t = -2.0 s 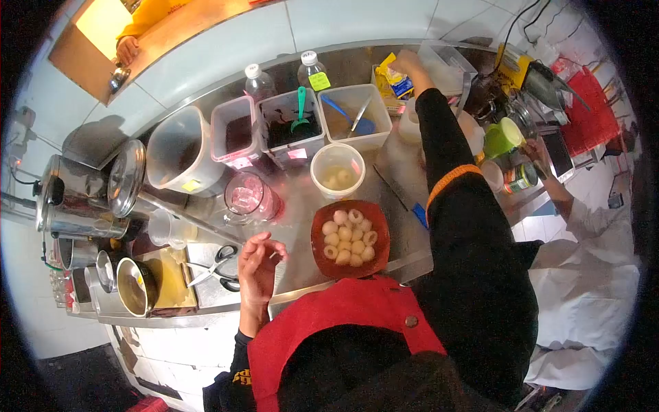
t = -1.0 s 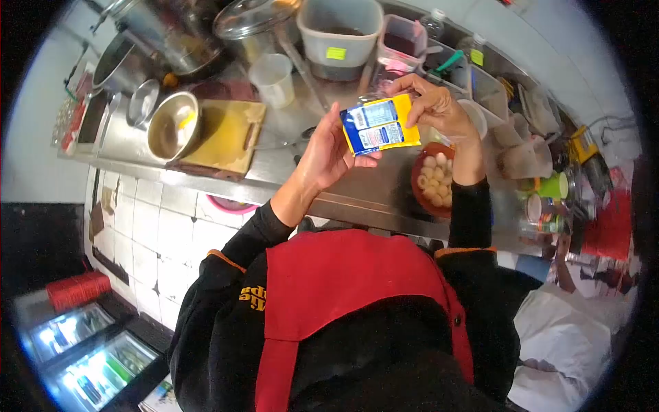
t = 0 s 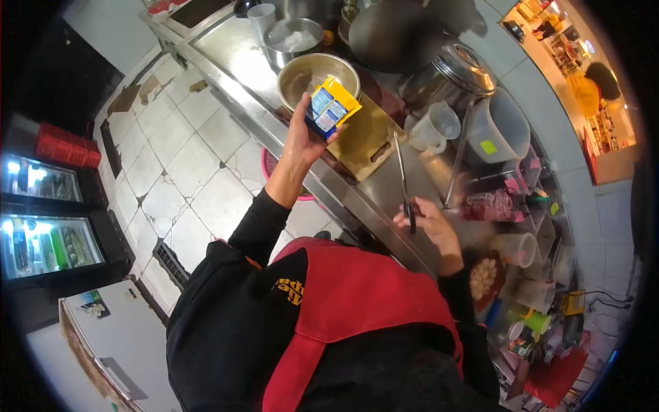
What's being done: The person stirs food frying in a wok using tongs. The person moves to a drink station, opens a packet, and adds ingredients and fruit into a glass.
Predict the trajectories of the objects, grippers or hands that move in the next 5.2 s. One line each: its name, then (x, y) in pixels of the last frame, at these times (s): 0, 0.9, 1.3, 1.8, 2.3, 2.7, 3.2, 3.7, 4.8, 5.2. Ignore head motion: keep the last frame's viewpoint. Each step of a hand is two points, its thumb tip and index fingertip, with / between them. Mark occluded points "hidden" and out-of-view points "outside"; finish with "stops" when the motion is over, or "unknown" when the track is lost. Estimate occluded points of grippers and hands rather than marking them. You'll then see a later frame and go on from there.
yellow and blue packet: (332, 107) (311, 96) (304, 90) (465, 145) (534, 201) (532, 203) (531, 206) (531, 207) (522, 210) (522, 209)
black-handled scissors: (406, 194) (348, 115) (369, 117) (435, 179) stops
left hand: (305, 95)/(329, 99) (289, 83)/(311, 86) (281, 77)/(303, 80) (460, 132)/(464, 136) (535, 197)/(536, 192) (537, 199)/(529, 194) (535, 200)/(530, 202) (535, 209)/(530, 204) (536, 207)/(531, 199) (535, 202)/(535, 201)
right hand: (406, 215)/(405, 210) (352, 131)/(365, 136) (369, 136)/(390, 137) (461, 200)/(462, 199) (538, 203)/(536, 199) (530, 203)/(532, 200) (525, 212)/(532, 200) (525, 207)/(529, 204) stops

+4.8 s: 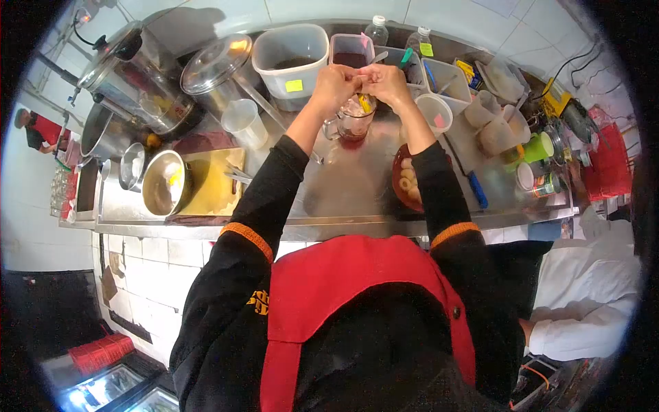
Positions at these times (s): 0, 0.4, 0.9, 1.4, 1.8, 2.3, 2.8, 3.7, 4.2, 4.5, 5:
yellow and blue packet: (364, 95) (363, 93) (358, 87) (360, 90) (359, 79) (360, 80) (361, 75) (348, 93) (202, 142) (172, 182) (172, 182)
left hand: (364, 78)/(358, 77) (361, 76)/(362, 74) (364, 73)/(354, 77) (367, 70)/(356, 76) (365, 74)/(353, 81) (361, 67)/(352, 75) (362, 75)/(350, 84) (335, 89)/(340, 82) (189, 166)/(187, 162) (200, 176)/(177, 169) (315, 160)/(306, 143)
right hand: (359, 83)/(363, 77) (362, 84)/(363, 81) (360, 82)/(366, 80) (360, 87)/(362, 82) (361, 79)/(370, 76) (359, 89)/(361, 83) (359, 90)/(367, 85) (363, 99)/(362, 94) (390, 100)/(390, 95) (406, 97)/(412, 97) (440, 94)/(443, 92)

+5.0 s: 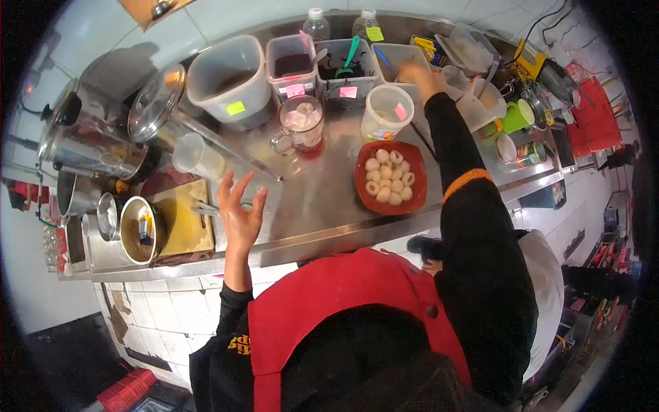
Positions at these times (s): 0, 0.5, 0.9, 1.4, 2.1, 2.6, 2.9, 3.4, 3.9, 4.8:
blue plastic spoon: (384, 60) (384, 60) (390, 65) (401, 54) (393, 89) (381, 108) (381, 120) (381, 120) (379, 106) (372, 66)
round white plastic tub: (388, 111) (388, 111) (388, 111) (388, 111) (383, 121) (377, 128) (383, 128) (382, 124) (366, 117) (373, 110)
pair of peeled lychees: hidden (385, 117) (385, 117) (385, 117) (375, 118) hidden hidden hidden (359, 108) (299, 114)
left hand: (263, 192)/(250, 176) (275, 185)/(269, 175) (339, 179)/(341, 170) (337, 169)/(338, 162) (381, 116)/(376, 106) (368, 138)/(356, 107) (373, 144)/(357, 111) (373, 139)/(356, 108) (359, 128)/(351, 110) (355, 127)/(350, 103)
right hand: (398, 79)/(402, 76) (389, 60)/(398, 61) (392, 66)/(403, 68) (397, 49)/(402, 45) (409, 108)/(403, 99) (384, 123)/(383, 118) (384, 123)/(385, 121) (389, 119)/(391, 120) (403, 90)/(401, 94) (407, 81)/(403, 76)

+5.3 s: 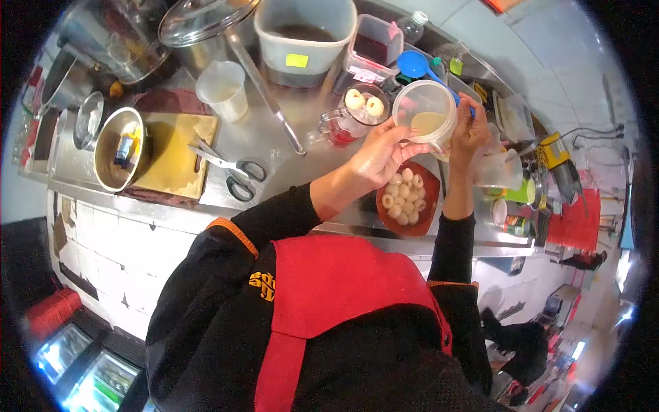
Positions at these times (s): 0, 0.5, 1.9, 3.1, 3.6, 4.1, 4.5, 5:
blue plastic spoon: (433, 76) (416, 64) (448, 87) (438, 193) (442, 149) (415, 123) (437, 193) (430, 198)
round white plastic tub: (424, 113) (406, 102) (430, 118) (459, 167) stops
single peeled lychee: hidden hidden hidden (416, 183) (413, 135) (375, 122) stops
left hand: (409, 129)/(417, 117) (397, 119)/(410, 114) (416, 127)/(423, 121) (374, 183)/(370, 156) (338, 131)/(328, 119) (345, 133)/(335, 124) (347, 133)/(342, 130) (204, 108)/(203, 93)
right hand: (465, 101)/(464, 97) (444, 78)/(444, 77) (478, 111)/(477, 107) (466, 197)/(463, 196) (484, 148)/(477, 147) (425, 147)/(432, 137) (460, 203)/(459, 200) (410, 179)/(412, 176)

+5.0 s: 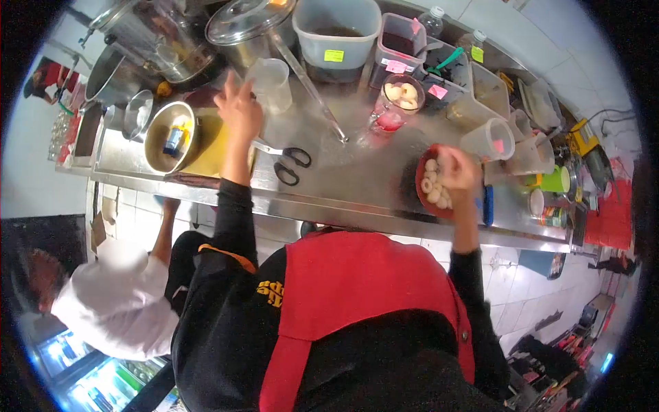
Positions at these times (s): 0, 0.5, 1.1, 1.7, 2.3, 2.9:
clear plastic measuring jug: (270, 85) (299, 117) (418, 120) (444, 99) (443, 86) (446, 83)
left hand: (254, 95)/(253, 81) (291, 126)/(286, 120) (335, 141)/(326, 107) (298, 140)/(297, 145) (307, 157)/(299, 163) (311, 160)/(304, 165)
right hand: (444, 153)/(446, 151) (315, 137)/(330, 127) (460, 135)/(460, 122) (463, 99)/(465, 90) (451, 83)/(458, 76) (453, 82)/(459, 76)

